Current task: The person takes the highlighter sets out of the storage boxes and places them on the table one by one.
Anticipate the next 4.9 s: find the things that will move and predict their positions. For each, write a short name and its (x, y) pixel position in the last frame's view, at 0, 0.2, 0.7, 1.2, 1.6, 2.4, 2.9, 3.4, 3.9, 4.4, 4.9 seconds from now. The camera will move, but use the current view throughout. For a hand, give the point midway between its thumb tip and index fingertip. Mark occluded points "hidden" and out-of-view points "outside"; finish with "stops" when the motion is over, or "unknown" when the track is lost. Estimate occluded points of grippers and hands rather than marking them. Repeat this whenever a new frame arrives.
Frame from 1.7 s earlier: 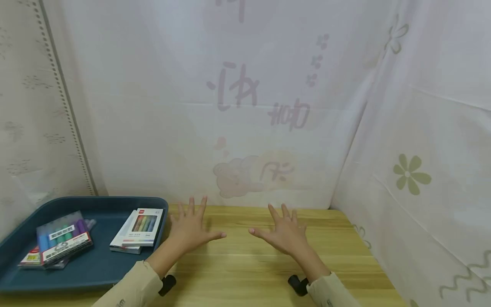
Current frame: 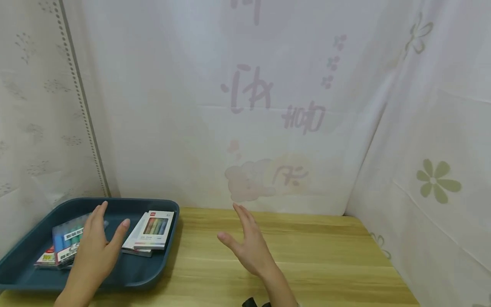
dark teal plastic tray: (106, 243) (106, 243) (106, 243) (106, 243) (106, 243) (96, 245) (98, 245) (97, 244) (94, 245) (89, 245) (88, 244)
left hand: (122, 210) (109, 210) (65, 214) (22, 232) (11, 245) (1, 258) (4, 259) stops
right hand: (235, 218) (231, 217) (213, 210) (197, 215) (186, 223) (179, 238) (178, 244) stops

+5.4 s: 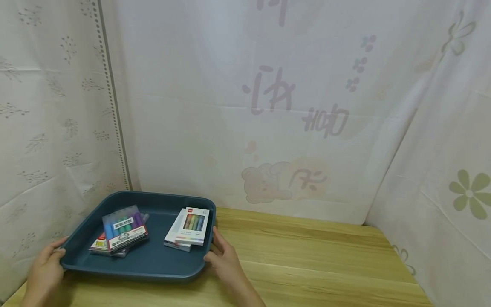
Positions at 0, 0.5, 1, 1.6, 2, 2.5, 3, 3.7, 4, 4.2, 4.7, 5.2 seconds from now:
dark teal plastic tray: (143, 236) (141, 236) (140, 236) (139, 236) (139, 236) (147, 236) (154, 235) (153, 236) (158, 236) (158, 235) (159, 236) (168, 236)
white box of pastel highlighters: (193, 225) (190, 225) (190, 225) (188, 225) (187, 225) (194, 225) (200, 225) (198, 225) (202, 225) (201, 226) (201, 225) (209, 227)
left hand: (70, 238) (72, 240) (71, 242) (72, 241) (72, 241) (81, 242) (88, 240) (88, 240) (93, 240) (93, 240) (94, 240) (104, 240)
right hand: (217, 242) (217, 242) (218, 243) (218, 244) (219, 244) (225, 243) (231, 243) (232, 244) (236, 244) (236, 244) (236, 243) (245, 244)

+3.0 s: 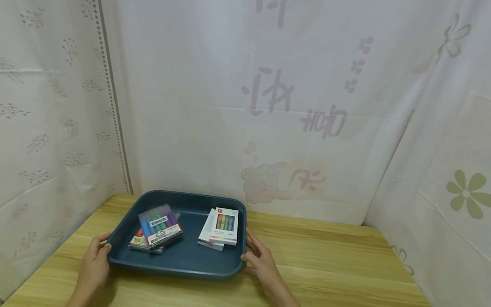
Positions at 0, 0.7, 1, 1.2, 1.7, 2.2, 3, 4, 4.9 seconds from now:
dark teal plastic tray: (181, 235) (181, 235) (185, 235) (185, 235) (185, 235) (193, 236) stops
left hand: (116, 239) (116, 239) (121, 239) (121, 239) (122, 239) (132, 239) (140, 228) stops
right hand: (253, 242) (254, 242) (258, 242) (258, 243) (257, 242) (266, 243) (266, 243) (267, 240) (258, 222)

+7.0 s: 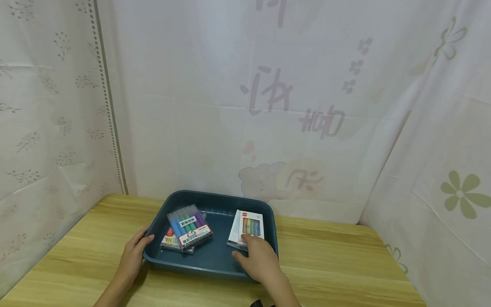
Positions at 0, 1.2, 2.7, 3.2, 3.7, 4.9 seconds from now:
white box of pastel highlighters: (252, 229) (248, 230) (245, 232) (245, 231) (243, 230) (273, 221)
right hand: (245, 247) (255, 232) (261, 228) (259, 229) (259, 227) (290, 218)

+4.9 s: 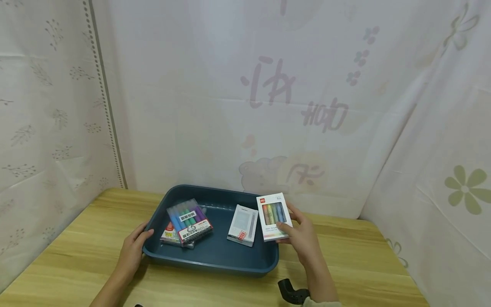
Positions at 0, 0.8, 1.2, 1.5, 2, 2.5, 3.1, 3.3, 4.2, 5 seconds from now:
white box of pastel highlighters: (274, 217) (287, 215) (292, 216) (293, 217) (292, 222) (291, 226) (289, 230) stops
right hand: (291, 213) (304, 212) (310, 213) (311, 215) (309, 220) (308, 224) (305, 228) (305, 229) stops

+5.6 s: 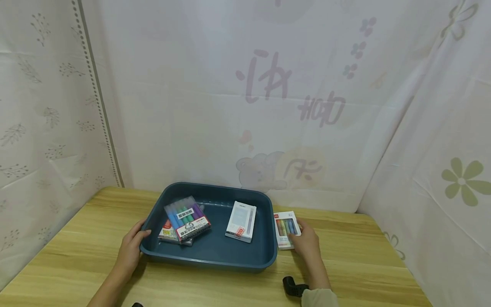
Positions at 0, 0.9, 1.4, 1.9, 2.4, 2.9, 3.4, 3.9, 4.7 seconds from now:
right hand: (303, 228) (304, 229) (304, 232) (304, 232) (306, 228) (303, 220) (297, 215) (290, 212) (269, 216)

